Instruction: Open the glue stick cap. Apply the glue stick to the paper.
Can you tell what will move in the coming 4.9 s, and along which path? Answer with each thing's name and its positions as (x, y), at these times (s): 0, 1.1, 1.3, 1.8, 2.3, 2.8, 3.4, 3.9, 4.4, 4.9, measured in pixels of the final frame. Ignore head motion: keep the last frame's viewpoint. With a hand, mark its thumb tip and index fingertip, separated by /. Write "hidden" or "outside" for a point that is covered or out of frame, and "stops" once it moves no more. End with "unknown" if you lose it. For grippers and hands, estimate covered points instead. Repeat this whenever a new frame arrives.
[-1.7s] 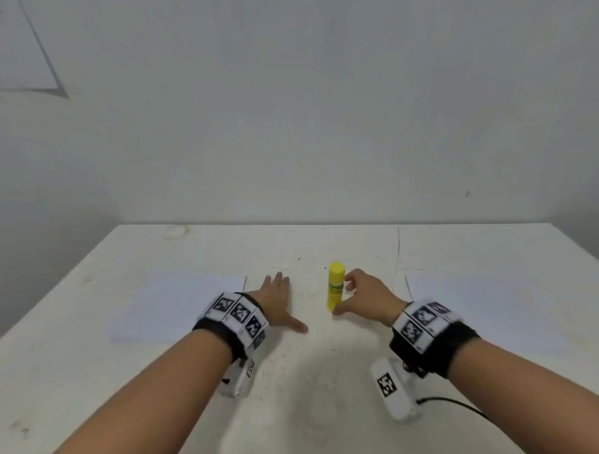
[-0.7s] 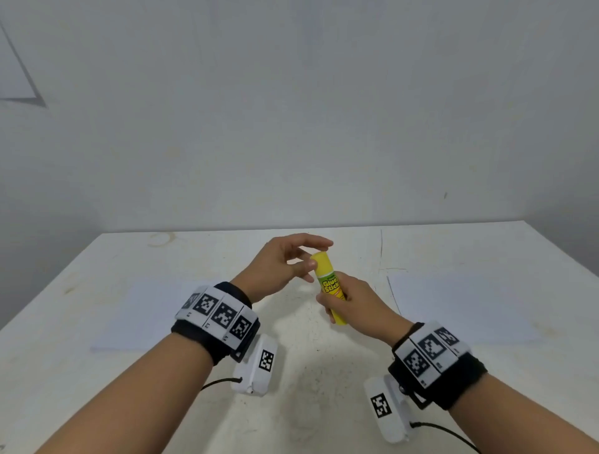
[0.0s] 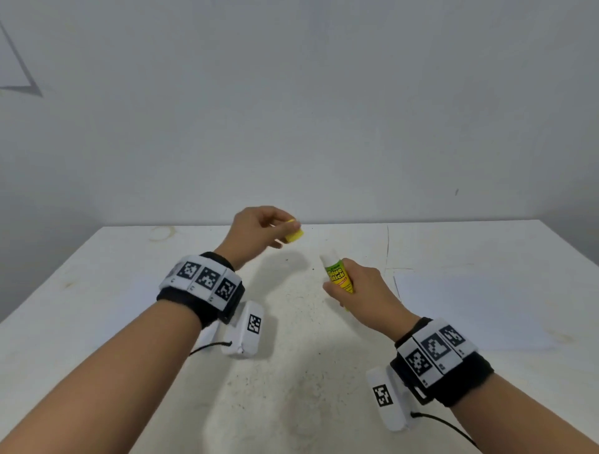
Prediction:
yellow glue stick: (339, 277) (327, 256) (315, 249) (300, 258) (309, 259) (310, 262) (376, 284) (417, 304) stops
yellow glue stick cap: (294, 234) (262, 246) stops
white paper sheet: (140, 314) (140, 314) (140, 314) (140, 314) (140, 314) (140, 314) (140, 314) (140, 314) (164, 315) (170, 307)
left hand: (295, 225)/(294, 222) (280, 200)/(285, 212) (310, 234)/(313, 245) (295, 257)/(302, 244) (313, 257)/(311, 244) (312, 260)/(313, 249) (335, 291)/(332, 264) (248, 293)/(252, 277) (216, 336)/(194, 303) (175, 296)/(178, 291)
right hand: (323, 280)/(337, 285) (314, 268)/(328, 258) (299, 257)/(319, 247) (322, 265)/(322, 257) (314, 287)/(327, 273) (317, 294)/(325, 294) (365, 299)/(370, 298) (411, 325)/(418, 317) (403, 325)/(418, 319) (397, 320)/(416, 320)

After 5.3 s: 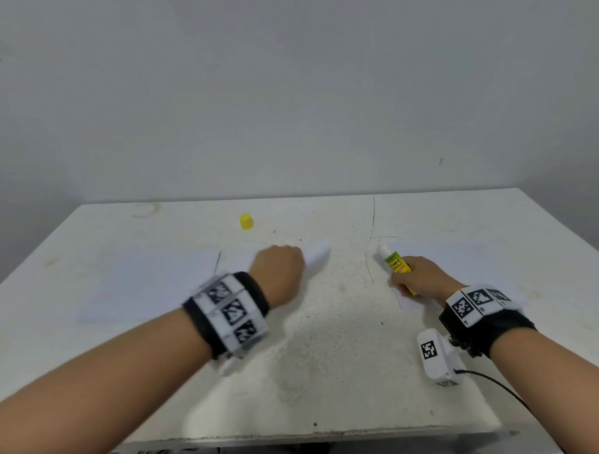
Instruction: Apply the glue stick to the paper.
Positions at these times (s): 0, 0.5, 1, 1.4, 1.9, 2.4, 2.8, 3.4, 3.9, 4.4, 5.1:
yellow glue stick: (398, 267) (398, 262) (359, 234) (335, 233) (358, 262) (367, 228) (332, 227) (337, 257) (367, 281) (347, 228) (340, 255)
white paper sheet: (267, 273) (297, 290) (303, 293) (302, 296) (304, 295) (296, 297) (307, 298) (314, 298) (314, 298) (298, 290) (299, 296)
left hand: (286, 268)/(288, 264) (309, 291)/(326, 275) (311, 309)/(323, 265) (311, 310)/(322, 264) (309, 309)/(323, 264) (293, 294)/(298, 263) (294, 295)/(304, 263) (297, 298)/(303, 265) (293, 294)/(303, 263) (300, 297)/(319, 273) (290, 289)/(317, 270)
right hand: (391, 283)/(398, 280) (393, 278)/(399, 277) (354, 246)/(356, 231) (332, 239)/(334, 224) (356, 268)/(353, 254) (361, 233)/(368, 220) (328, 232)/(331, 216) (335, 263)/(331, 249) (364, 288)/(357, 273) (344, 230)/(346, 217) (339, 261)/(335, 246)

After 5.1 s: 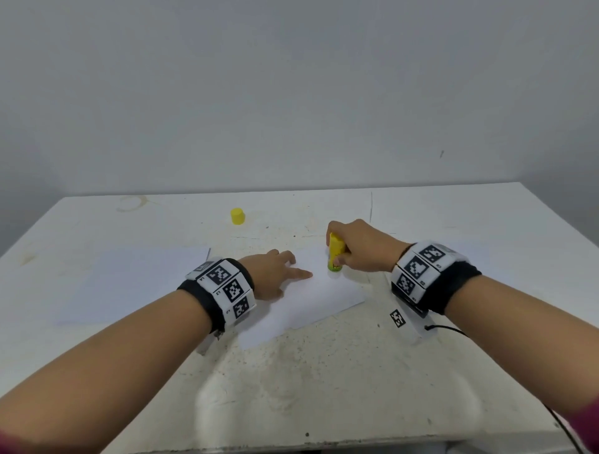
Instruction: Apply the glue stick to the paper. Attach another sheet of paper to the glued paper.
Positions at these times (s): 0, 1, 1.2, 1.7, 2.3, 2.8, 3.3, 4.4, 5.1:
yellow glue stick: (335, 254) (324, 226) (306, 231) (329, 266) (364, 285) (300, 213) (245, 218) stops
white paper sheet: (292, 296) (293, 304) (299, 307) (302, 306) (298, 309) (302, 292) stops
left hand: (282, 288)/(311, 268) (280, 302)/(295, 268) (286, 306)/(289, 268) (283, 299)/(286, 252) (265, 277)/(283, 258) (263, 307)/(259, 262) (263, 309)/(258, 263) (266, 324)/(261, 261) (270, 327)/(261, 261)
right hand: (334, 259)/(330, 244) (320, 230)/(325, 216) (302, 236)/(306, 220) (329, 275)/(322, 259) (364, 296)/(357, 281) (294, 219)/(298, 215) (244, 227)/(249, 211) (402, 320)/(421, 256) (422, 284)/(420, 256)

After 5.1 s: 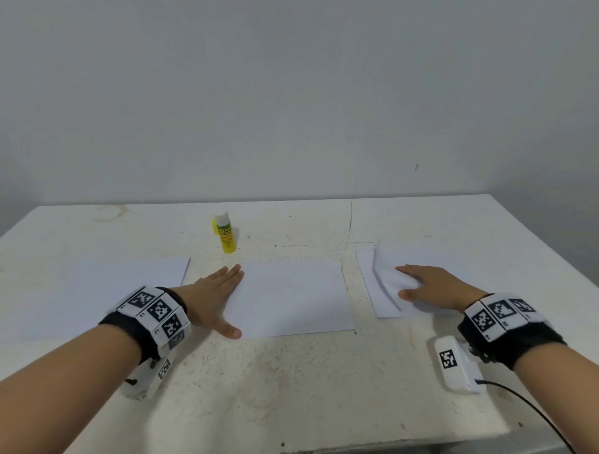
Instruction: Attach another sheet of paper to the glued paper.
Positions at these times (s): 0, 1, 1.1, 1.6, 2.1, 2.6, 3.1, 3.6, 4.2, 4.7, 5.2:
white paper sheet: (429, 279) (311, 292) (307, 293) (295, 293) stops
left hand: (247, 337)/(242, 270) (254, 335)/(244, 272) (254, 335)/(244, 272) (254, 337)/(249, 273) (254, 336)/(244, 272) (253, 334)/(247, 266) (236, 336)/(221, 269) (239, 325)/(232, 266) (241, 331)/(238, 267) (251, 330)/(240, 269) (243, 331)/(239, 267)
right hand: (398, 292)/(397, 264) (272, 301)/(279, 292) (270, 300)/(276, 291) (261, 302)/(267, 289) (263, 304)/(271, 287) (256, 308)/(271, 272) (250, 316)/(263, 289) (251, 319)/(265, 290) (271, 302)/(265, 282) (255, 321)/(267, 289) (259, 303)/(261, 273)

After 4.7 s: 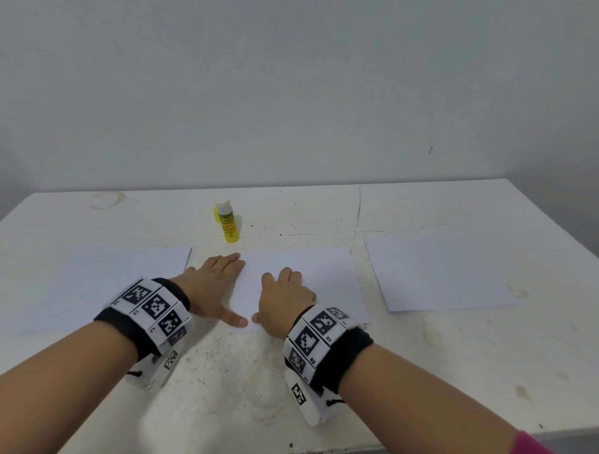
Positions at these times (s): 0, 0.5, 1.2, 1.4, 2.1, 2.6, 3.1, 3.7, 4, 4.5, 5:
left hand: (257, 327)/(244, 260) (248, 324)/(242, 258) (246, 324)/(241, 259) (245, 328)/(242, 258) (246, 329)/(241, 259) (247, 330)/(242, 258) (246, 329)/(241, 260) (246, 330)/(240, 258) (256, 317)/(241, 262) (304, 292)/(295, 257) (248, 292)/(245, 255)
right hand: (260, 314)/(272, 280) (264, 295)/(266, 264) (318, 285)/(325, 253) (307, 282)/(326, 255) (296, 320)/(315, 253) (262, 330)/(271, 262) (336, 270)/(334, 250) (348, 309)/(340, 256) (329, 305)/(305, 263) stops

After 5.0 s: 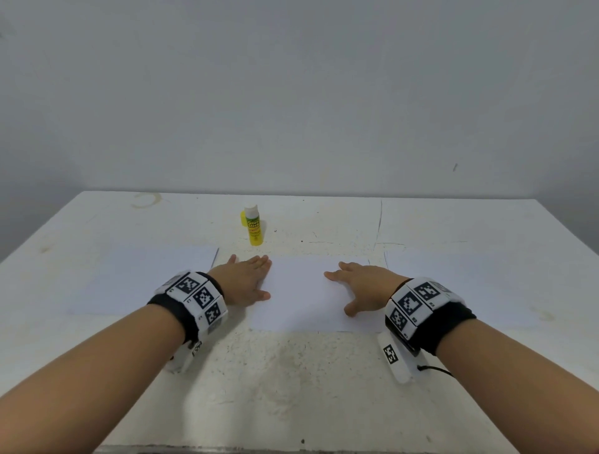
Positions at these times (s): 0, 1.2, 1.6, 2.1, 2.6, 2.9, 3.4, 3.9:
left hand: (269, 293)/(268, 258) (257, 335)/(266, 260) stops
right hand: (344, 311)/(325, 268) (356, 330)/(330, 269) (363, 328)/(353, 259) (314, 329)/(311, 269) (348, 330)/(356, 253) (345, 329)/(351, 243) (351, 290)/(354, 261) (364, 288)/(355, 269)

